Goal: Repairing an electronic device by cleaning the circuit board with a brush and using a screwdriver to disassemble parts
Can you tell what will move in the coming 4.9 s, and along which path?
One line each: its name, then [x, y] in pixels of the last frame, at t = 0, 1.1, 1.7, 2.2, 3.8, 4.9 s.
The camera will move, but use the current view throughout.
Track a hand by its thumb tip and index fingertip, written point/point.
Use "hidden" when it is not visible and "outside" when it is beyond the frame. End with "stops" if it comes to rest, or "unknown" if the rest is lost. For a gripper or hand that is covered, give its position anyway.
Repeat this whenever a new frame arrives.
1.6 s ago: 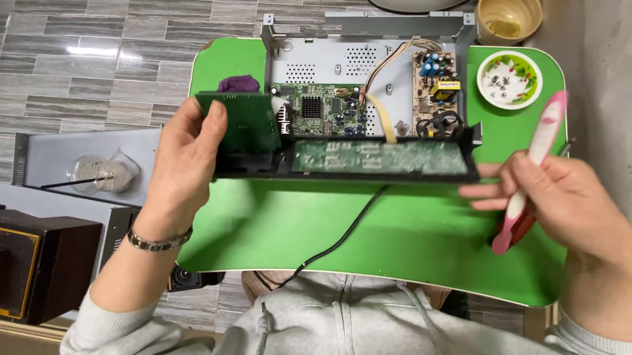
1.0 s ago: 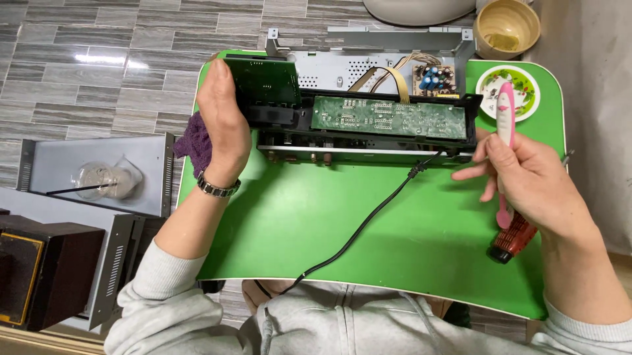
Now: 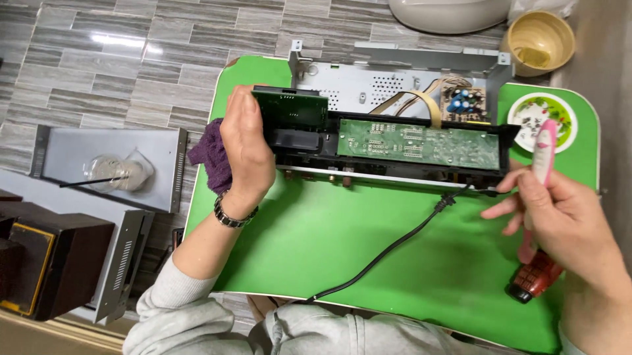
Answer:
pink and white toothbrush: [538, 185] [451, 160] [432, 187] [422, 187] hidden [441, 196]
black front panel with green circuit boards: [383, 143] [377, 139] [374, 145] [370, 146] [390, 153] [375, 148]
left hand: [245, 100]/[254, 124] [248, 132]/[271, 119] [249, 130]/[269, 118] [253, 128]/[266, 117] [264, 118]/[268, 111] [253, 122]/[263, 118]
right hand: [519, 179]/[502, 194] [483, 155]/[455, 161] [475, 211]/[448, 192] [433, 215]/[425, 182] unknown

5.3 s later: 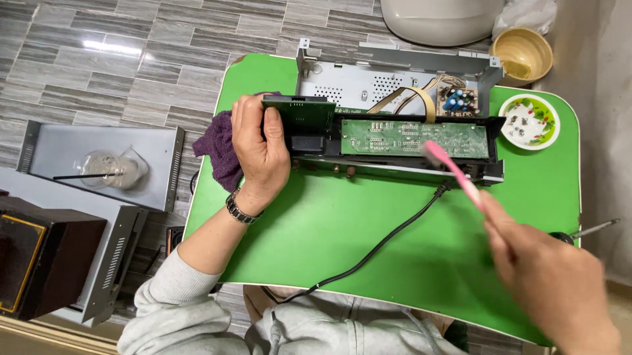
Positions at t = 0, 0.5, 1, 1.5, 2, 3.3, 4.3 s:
pink and white toothbrush: [479, 200] [558, 235] [573, 322] [557, 330] [476, 185] [422, 128] [504, 146]
left hand: [270, 110]/[276, 108] [271, 109]/[277, 111] [268, 107]/[270, 125] [271, 106]/[274, 119] [268, 111]/[269, 127] [268, 108]/[281, 108] [268, 107]/[280, 110]
right hand: [496, 234]/[483, 195] [430, 307]/[456, 329] outside outside [455, 232]/[440, 257] [456, 121]/[458, 124] [545, 150]/[550, 147]

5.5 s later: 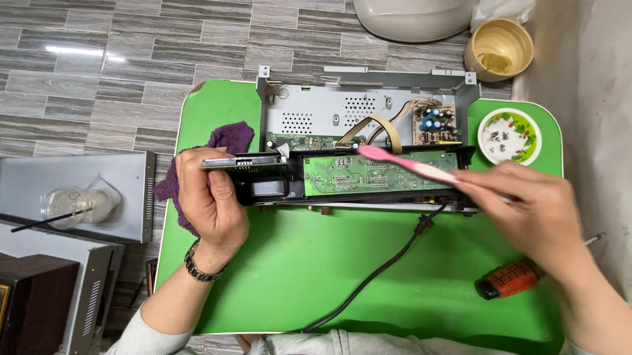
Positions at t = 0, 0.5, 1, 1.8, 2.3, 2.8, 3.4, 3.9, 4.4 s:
pink and white toothbrush: [449, 178] [437, 190] [421, 192] [389, 202] [395, 214] [490, 201] [463, 183] [456, 186] [479, 184]
right hand: [459, 190]/[455, 172] [450, 205]/[444, 187] [440, 206]/[430, 192] [404, 215]/[398, 200] [416, 231]/[406, 215] [506, 217]/[505, 203] [480, 195]/[480, 182] [473, 196]/[469, 183] [495, 194]/[494, 183]

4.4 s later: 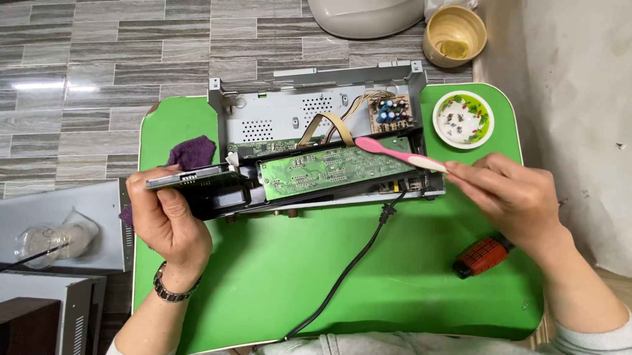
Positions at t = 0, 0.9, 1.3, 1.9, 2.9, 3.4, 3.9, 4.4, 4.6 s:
pink and white toothbrush: [437, 167] [461, 189] [471, 205] [467, 222] [466, 174] [488, 171] [466, 172] [446, 173] [389, 179]
right hand: [454, 175]/[451, 164] [479, 200]/[475, 192] [485, 225]/[487, 212] [482, 241]/[482, 233] [490, 176]/[480, 172] [503, 169]/[496, 161] [480, 174]/[474, 166] [461, 173]/[451, 163] [411, 176]/[397, 171]

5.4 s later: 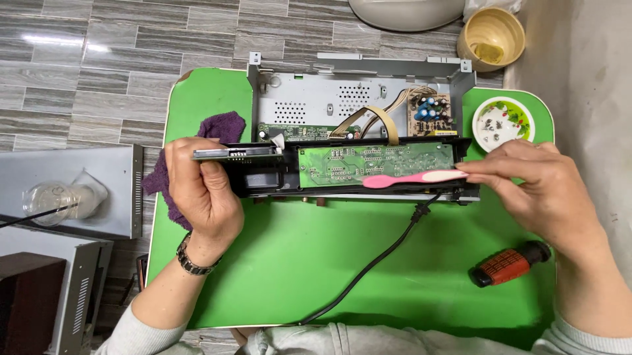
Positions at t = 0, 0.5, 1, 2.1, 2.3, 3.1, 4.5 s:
pink and white toothbrush: [452, 176] [442, 172] [430, 167] [425, 157] [408, 171] [404, 157] [397, 158]
right hand: [472, 177]/[460, 166] [467, 179]/[451, 165] [452, 171]/[437, 161] [443, 159]/[431, 154] [428, 171]/[414, 164] [421, 161]/[410, 150] [410, 163]/[400, 153]

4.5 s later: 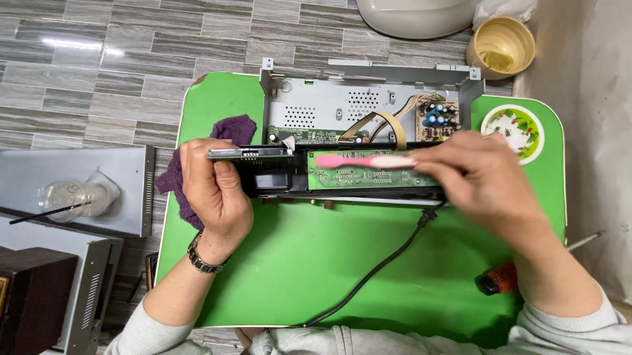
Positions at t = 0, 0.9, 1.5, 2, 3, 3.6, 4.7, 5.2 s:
pink and white toothbrush: [405, 162] [507, 192] [508, 187] [483, 196] [501, 190] [484, 197] [484, 198] [478, 201]
right hand: [418, 167]/[408, 156] [523, 198]/[518, 191] [526, 205]/[520, 187] [500, 214]/[494, 198] [513, 201]/[515, 195] [495, 208]/[497, 209] [496, 207]/[499, 204] [487, 212]/[491, 205]

